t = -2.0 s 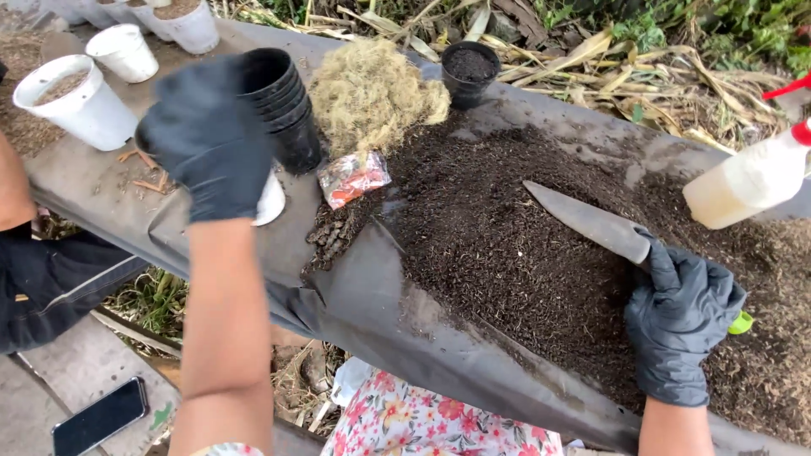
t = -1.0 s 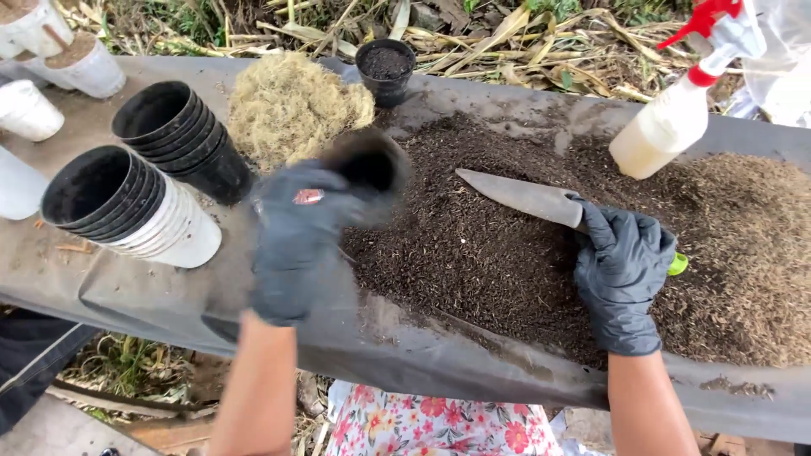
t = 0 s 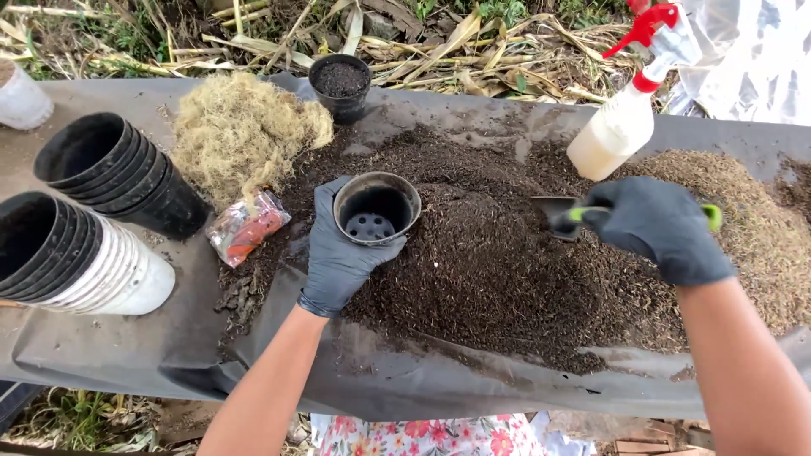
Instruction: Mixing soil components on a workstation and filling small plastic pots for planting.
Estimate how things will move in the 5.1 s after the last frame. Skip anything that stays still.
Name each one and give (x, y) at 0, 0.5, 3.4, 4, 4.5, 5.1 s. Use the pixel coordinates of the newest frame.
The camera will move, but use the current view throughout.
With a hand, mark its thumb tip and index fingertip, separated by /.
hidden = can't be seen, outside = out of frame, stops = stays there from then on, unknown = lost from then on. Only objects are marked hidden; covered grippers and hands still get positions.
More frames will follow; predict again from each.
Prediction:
garden trowel with green-tipped handle: (577, 215) (548, 219) (488, 199) (472, 177) (474, 190) (557, 175)
small black plastic pot: (376, 212) (390, 203) (399, 223) (396, 218) (396, 218) (392, 206)
left hand: (404, 237)/(360, 183) (421, 238)/(370, 171) (411, 260)/(394, 184) (406, 255)/(388, 179) (407, 256)/(390, 179) (424, 235)/(366, 181)
right hand: (586, 218)/(580, 222) (557, 233)/(562, 211) (544, 216)/(495, 203) (511, 174)/(485, 155) (506, 222)/(471, 191) (598, 184)/(596, 158)

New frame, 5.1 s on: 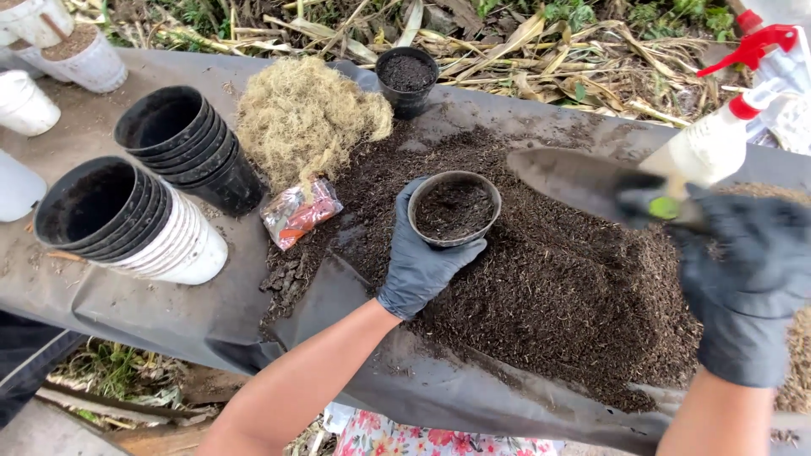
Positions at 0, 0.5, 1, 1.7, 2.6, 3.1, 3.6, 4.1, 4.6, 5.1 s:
garden trowel with green-tipped handle: (636, 199) (586, 232) (586, 232) (586, 232) (586, 232) (586, 232) (586, 232) (586, 233) (607, 138) (531, 149)
small black plastic pot: (454, 210) (454, 216) (460, 226) (460, 226) (460, 226) (460, 226) (460, 226) (451, 220) (382, 179) (388, 176)
small tuft of pale fiber: hidden hidden hidden (301, 17) (453, 234) (449, 230) (445, 226) (445, 224) (377, 184) (382, 181)
left hand: (484, 245)/(431, 182) (472, 255)/(412, 176) (338, 79)/(346, 75) (310, 21)/(308, 24) (441, 210)/(438, 234) (436, 199)/(428, 204) (449, 213)/(449, 209) (461, 270)/(414, 148) (419, 198)/(316, 134) (420, 198)/(337, 132)
right hand: (679, 214)/(684, 186) (642, 228)/(641, 206) (656, 218)/(655, 212) (660, 222)/(651, 211) (654, 223)/(648, 218) (653, 225)/(644, 218) (657, 226)/(646, 218) (610, 252)/(616, 231) (618, 157)/(629, 140) (536, 160)/(532, 146)

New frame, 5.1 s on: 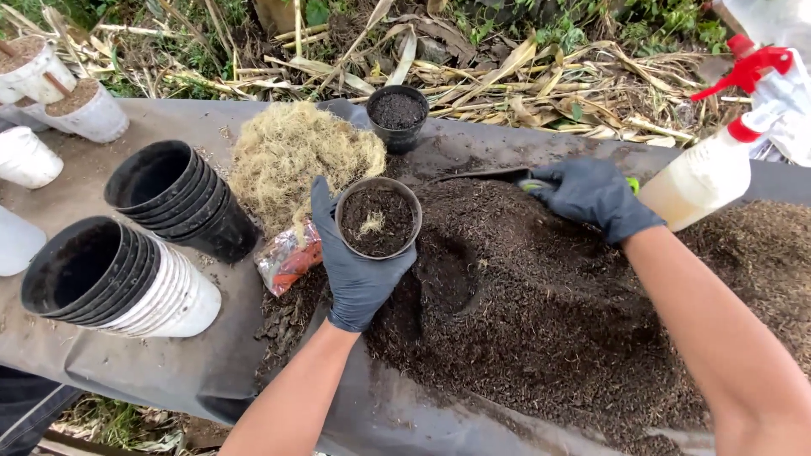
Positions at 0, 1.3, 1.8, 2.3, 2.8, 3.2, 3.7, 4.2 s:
garden trowel with green-tipped handle: (526, 179) (641, 419) (574, 378) (540, 386) (498, 329) (671, 385) (633, 402) (665, 252)
small black plastic pot: (378, 219) (386, 234) (378, 231) (364, 227) (353, 225) (366, 232) (381, 234) (387, 238)
small tuft of pale fiber: (371, 224) (381, 240) (373, 238) (359, 232) (348, 231) (364, 239) (378, 241) (383, 244)
left hand: (412, 238)/(323, 179) (422, 257)/(355, 200) (415, 252)/(346, 198) (406, 245)/(327, 194) (386, 237)/(313, 196) (410, 255)/(330, 199) (418, 257)/(339, 197) (423, 260)/(343, 197)
right hand: (531, 190)/(527, 176) (641, 427)/(672, 418) (584, 378)/(592, 356) (551, 404)/(555, 389) (496, 336)/(534, 353) (652, 389)/(681, 385) (647, 404)/(643, 384) (655, 258)/(671, 254)

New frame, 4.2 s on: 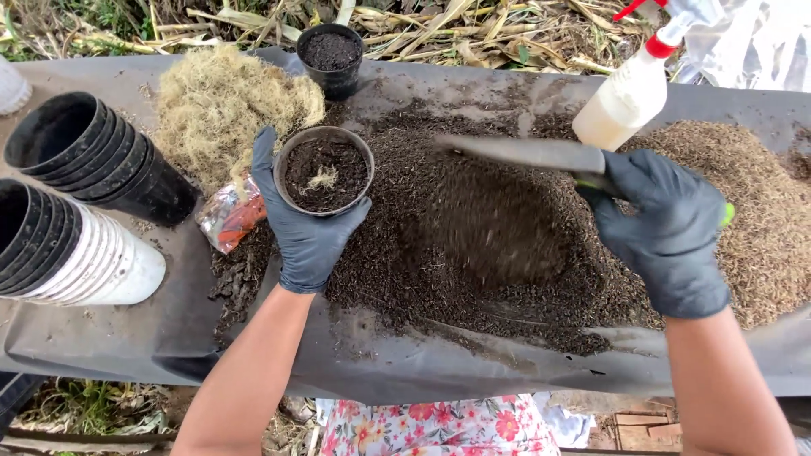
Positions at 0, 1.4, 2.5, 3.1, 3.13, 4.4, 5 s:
garden trowel with green-tipped handle: (589, 162) (616, 200) (441, 121) (551, 148) (545, 163) (603, 232) (541, 181)
small black plastic pot: (324, 172) (331, 173) (298, 164) (313, 168) (312, 167) (316, 169) (320, 170)
small tuft of pale fiber: (322, 180) (329, 178) (296, 170) (309, 176) (308, 175) (311, 176) (315, 176)
left hand: (366, 195)/(272, 133) (374, 198)/(283, 131) (346, 189)/(241, 124) (355, 191)/(259, 129) (354, 191)/(259, 130) (357, 192)/(264, 130) (360, 193)/(273, 128)
right hand: (583, 171)/(596, 165) (615, 206)/(616, 223) (451, 131)/(445, 121) (562, 153)/(559, 136) (565, 163)/(555, 141) (631, 243)/(623, 241) (573, 185)/(555, 165)

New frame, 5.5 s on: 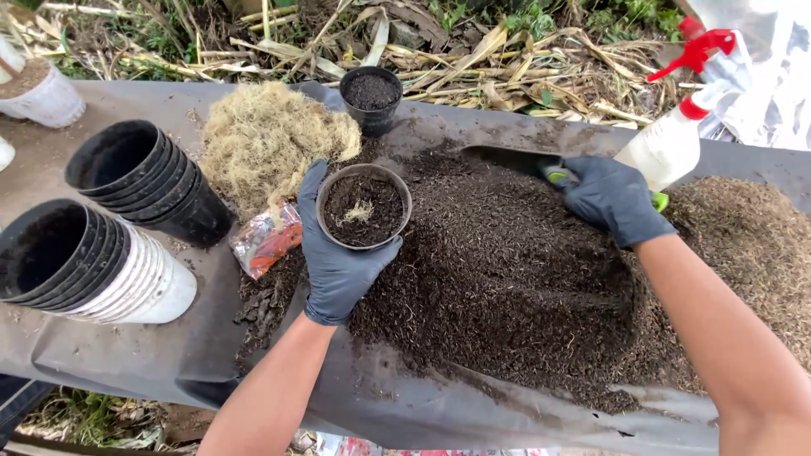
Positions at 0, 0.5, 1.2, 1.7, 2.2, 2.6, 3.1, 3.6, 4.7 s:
garden trowel with green-tipped handle: (550, 168) (585, 175) (605, 279) (559, 355) (550, 287) (653, 374) (611, 279) (571, 250) (596, 229)
small black plastic pot: (364, 208) (365, 211) (363, 211) (358, 210) (351, 209) (358, 208) (356, 208) (363, 209) (394, 223)
small tuft of pale fiber: (357, 213) (359, 217) (359, 218) (353, 217) (346, 216) (354, 215) (352, 215) (360, 215) (387, 227)
left hand: (398, 241)/(322, 162) (400, 234)/(325, 168) (402, 236)/(321, 172) (395, 235)/(315, 173) (390, 234)/(306, 174) (397, 233)/(315, 172) (396, 233)/(316, 172) (401, 236)/(323, 170) (422, 254)/(357, 177)
right hand: (564, 181)/(564, 173) (600, 185)/(591, 164) (611, 286)/(616, 287) (568, 363)/(569, 364) (553, 297)/(562, 307) (661, 378)/(655, 353) (630, 281)/(623, 269) (589, 261)/(580, 232) (607, 223)/(608, 222)

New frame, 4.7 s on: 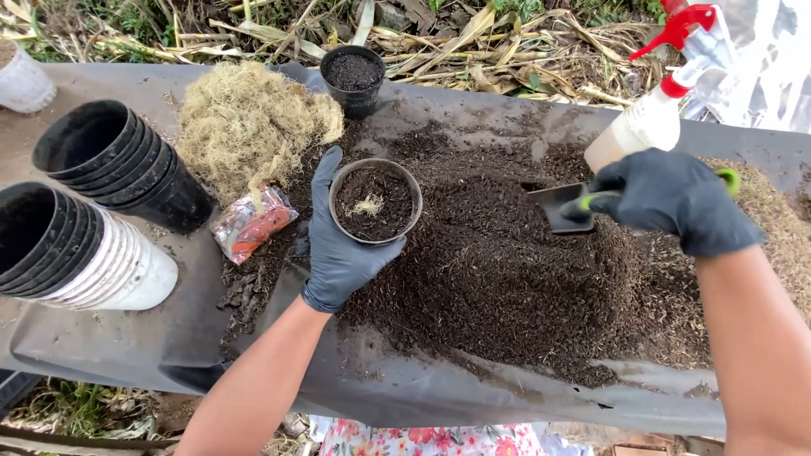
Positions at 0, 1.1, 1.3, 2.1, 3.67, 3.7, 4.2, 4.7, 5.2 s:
garden trowel with green-tipped handle: (577, 206) (579, 218) (617, 201) (548, 162) (588, 130) (591, 131) (549, 192) (526, 215) (526, 215)
small black plastic pot: (375, 201) (411, 201) (414, 201) (417, 201) (410, 186) (410, 186) (402, 188) (404, 192) (411, 192)
small tuft of pale fiber: (367, 205) (402, 205) (404, 205) hidden hidden hidden hidden hidden hidden
left hand: (404, 232)/(336, 154) (441, 233)/(375, 157) (443, 232)/(389, 172) (444, 235)/(391, 169) (441, 214)/(396, 158) (438, 214)/(392, 157) (435, 225)/(375, 157) (433, 226)/(383, 160) (442, 226)/(384, 158)
right hand: (587, 200)/(588, 200) (618, 219)/(617, 203) (664, 215)/(676, 185) (609, 154)/(619, 116) (728, 117)/(716, 91) (709, 121)/(697, 98) (580, 193)/(605, 183) (657, 115)/(683, 107) (617, 81)/(644, 64)

